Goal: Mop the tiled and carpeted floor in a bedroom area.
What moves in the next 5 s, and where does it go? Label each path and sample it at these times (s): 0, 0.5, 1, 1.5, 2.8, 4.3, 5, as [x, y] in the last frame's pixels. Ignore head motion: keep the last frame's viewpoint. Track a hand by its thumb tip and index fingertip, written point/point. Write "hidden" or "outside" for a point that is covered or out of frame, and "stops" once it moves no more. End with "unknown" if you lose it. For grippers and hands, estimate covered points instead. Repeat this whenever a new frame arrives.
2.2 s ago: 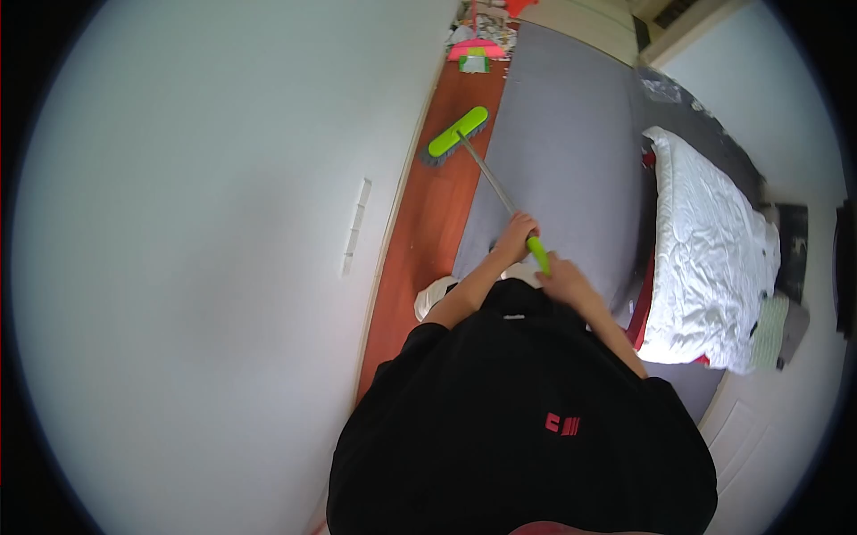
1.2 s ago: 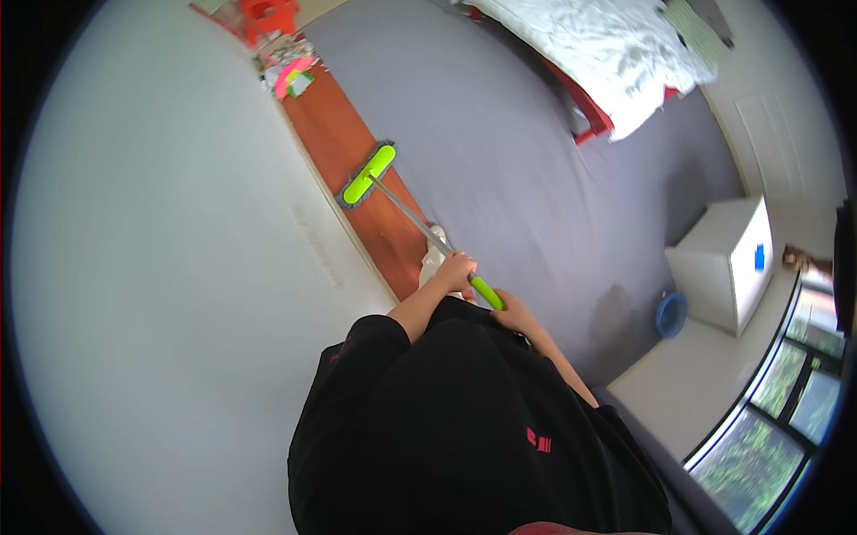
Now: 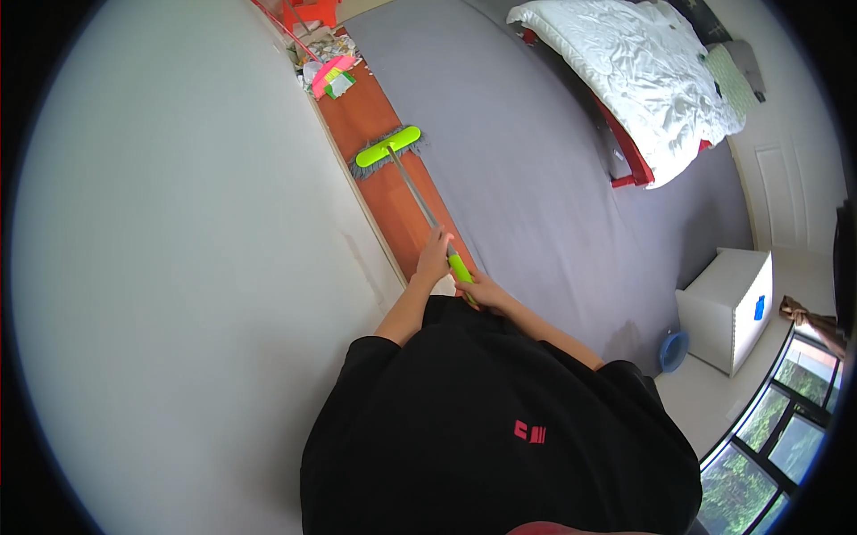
green flat mop with metal handle: [408, 179] [374, 109] [363, 54] [392, 19] outside outside outside
left hand: [452, 251]/[452, 238] [407, 174]/[409, 157] [403, 99]/[400, 83] [456, 52]/[451, 48] outside outside outside
right hand: [456, 286]/[459, 282] [406, 190]/[412, 188] [411, 90]/[414, 93] [475, 15]/[472, 24] outside outside outside

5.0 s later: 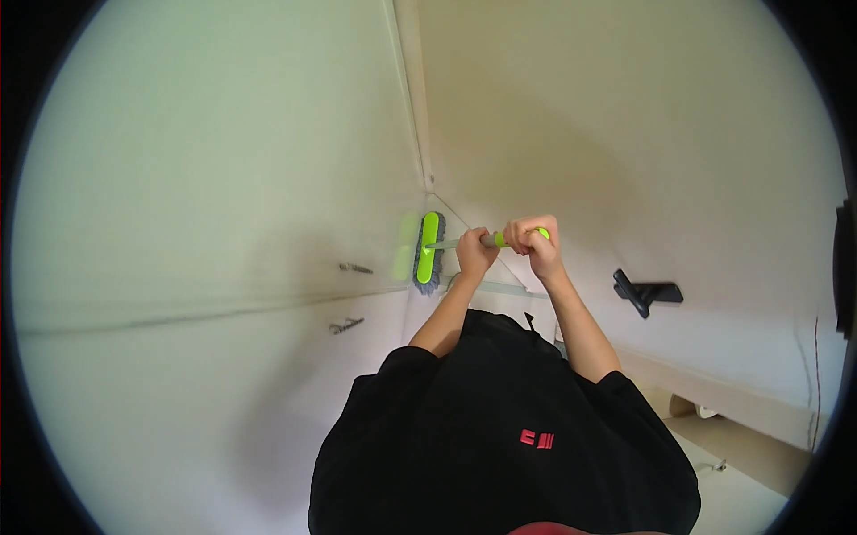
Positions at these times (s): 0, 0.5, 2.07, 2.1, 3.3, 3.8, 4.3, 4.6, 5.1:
green flat mop with metal handle: [449, 245] [439, 194] [458, 520] [461, 522] outside outside outside outside outside
left hand: [498, 235]/[487, 242] [486, 196]/[477, 194] [482, 465]/[478, 466] [480, 471]/[476, 472] outside outside outside outside outside
right hand: [524, 242]/[529, 250] [503, 160]/[510, 177] outside/[510, 531] outside/[509, 534] outside outside outside stops

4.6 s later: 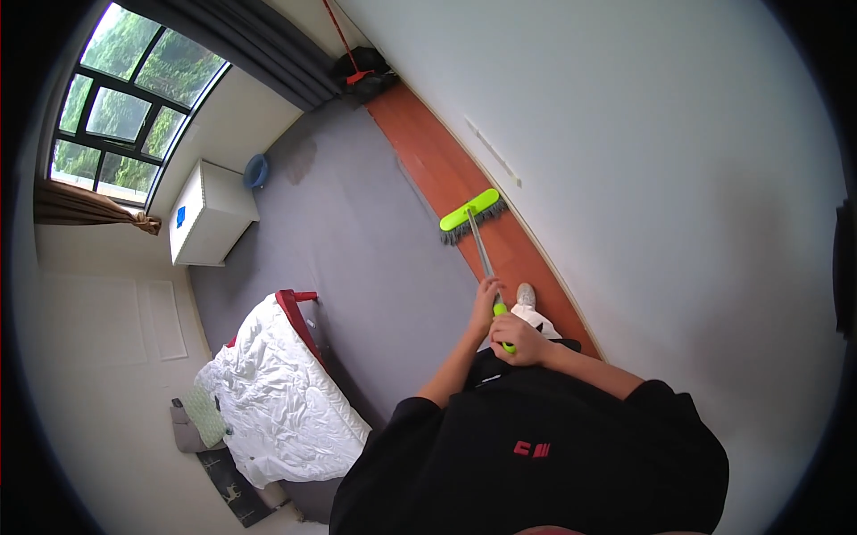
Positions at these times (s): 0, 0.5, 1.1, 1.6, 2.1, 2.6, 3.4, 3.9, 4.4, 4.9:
green flat mop with metal handle: [482, 250] [422, 161] [374, 104] [354, 56] [344, 32] [367, 64] [413, 164] [474, 262] [514, 334] [500, 441]
left hand: [509, 300]/[504, 291] [461, 213]/[458, 207] [397, 137]/[398, 133] [368, 81]/[369, 77] [350, 57]/[342, 56] [350, 84]/[351, 81] [387, 150]/[391, 147] [449, 228]/[452, 231] [477, 304]/[485, 303] [492, 414]/[500, 411]
right hand: [494, 345]/[499, 343] [444, 236]/[451, 234] [377, 145]/[381, 141] [343, 75]/[349, 71] [308, 40]/[312, 40] [321, 45]/[320, 50] [379, 108]/[384, 112] [430, 178]/[430, 187] [473, 262]/[466, 269] [481, 426]/[469, 430]

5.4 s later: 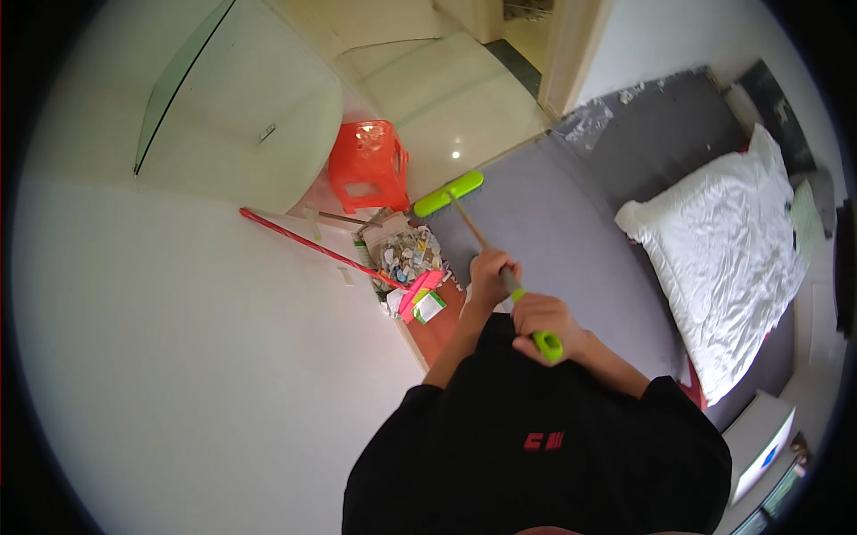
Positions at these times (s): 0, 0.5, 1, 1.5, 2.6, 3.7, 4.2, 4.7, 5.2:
green flat mop with metal handle: [474, 231] [458, 110] [424, 35] outside outside outside outside outside outside
left hand: [516, 265]/[505, 272] [492, 160]/[484, 159] [455, 60]/[449, 61] [418, 3]/[412, 9] outside outside outside outside [456, 33]/[448, 30]
right hand: [517, 341]/[535, 335] [469, 173]/[481, 172] [438, 52]/[443, 49] outside outside outside outside outside outside

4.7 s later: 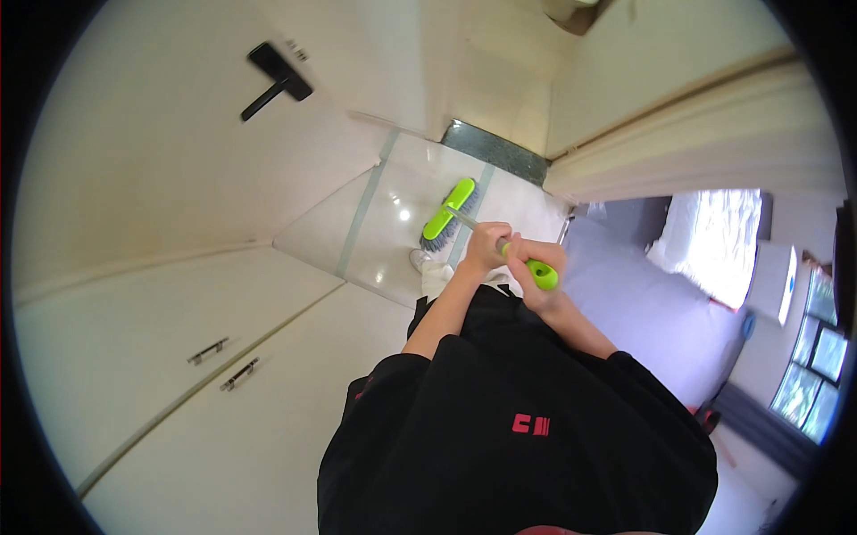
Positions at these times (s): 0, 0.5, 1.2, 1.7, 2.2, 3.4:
green flat mop with metal handle: [469, 222] [548, 250] [556, 193] [548, 195] [553, 181] [584, 254]
left hand: [521, 240]/[502, 245] [568, 290]/[553, 286] [541, 248]/[534, 242] [535, 271]/[529, 261] [541, 233]/[530, 223] [553, 292]/[549, 278]
right hand: [511, 261]/[520, 269] [590, 318]/[592, 325] [548, 273]/[553, 278] [553, 281]/[550, 291] [545, 232]/[545, 242] [578, 308]/[579, 318]

